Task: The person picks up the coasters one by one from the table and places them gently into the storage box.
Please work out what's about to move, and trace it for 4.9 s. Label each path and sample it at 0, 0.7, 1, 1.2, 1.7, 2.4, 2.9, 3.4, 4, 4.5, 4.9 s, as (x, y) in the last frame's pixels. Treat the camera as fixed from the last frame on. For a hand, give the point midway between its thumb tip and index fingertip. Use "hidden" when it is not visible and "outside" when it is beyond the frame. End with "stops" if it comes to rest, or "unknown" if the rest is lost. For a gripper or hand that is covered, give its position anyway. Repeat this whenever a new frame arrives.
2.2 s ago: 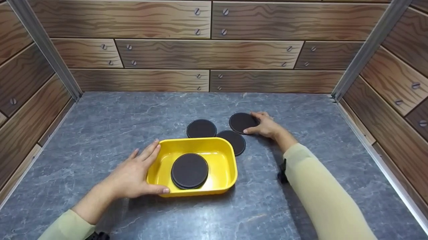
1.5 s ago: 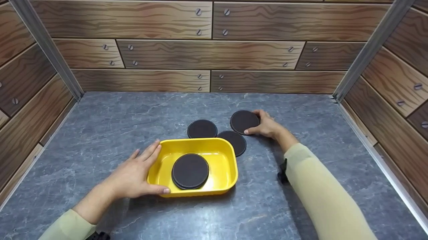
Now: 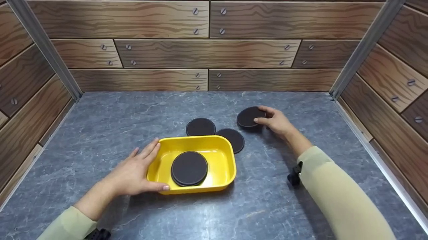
round black coaster: (251, 117) (250, 114) (243, 114) (237, 115) (225, 125) (207, 146) (192, 156) (191, 162) (189, 164) stops
right hand: (262, 116) (261, 114) (256, 113) (250, 114) (239, 123) (221, 142) (205, 152) (203, 158) (203, 162) (223, 131) (242, 128)

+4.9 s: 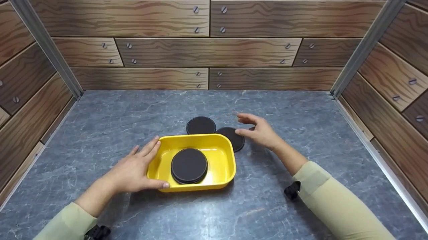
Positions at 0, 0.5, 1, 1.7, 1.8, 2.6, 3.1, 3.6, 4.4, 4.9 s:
round black coaster: (230, 139) (230, 139) (230, 139) (230, 139) (230, 139) (230, 138) (231, 136) (234, 136) (231, 119) (207, 138)
right hand: (242, 126) (242, 132) (240, 135) (238, 137) (238, 137) (237, 140) (240, 138) (243, 133) (244, 117) (220, 135)

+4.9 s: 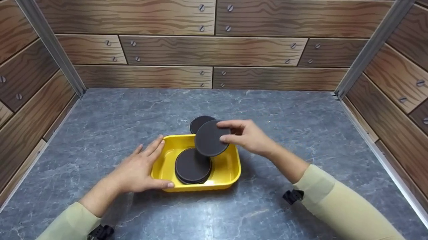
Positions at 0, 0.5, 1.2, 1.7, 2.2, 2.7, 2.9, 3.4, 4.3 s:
round black coaster: (213, 138) (201, 151) (197, 160) (195, 162) stops
right hand: (225, 135) (212, 148) (207, 157) (206, 159) (205, 159) (209, 145) (216, 129) (228, 114) (221, 119)

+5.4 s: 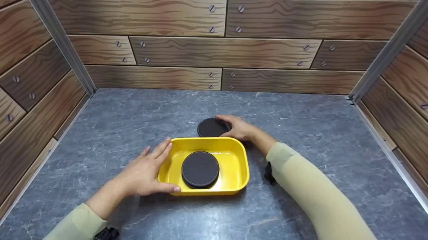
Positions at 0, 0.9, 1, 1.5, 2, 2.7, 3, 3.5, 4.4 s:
round black coaster: (213, 129) (212, 128) (213, 128) (212, 127) (221, 122) (243, 117) (243, 113) (228, 127) (204, 165)
right hand: (224, 129) (222, 129) (222, 129) (220, 128) (228, 124) (252, 115) (254, 112) (240, 125) (214, 159)

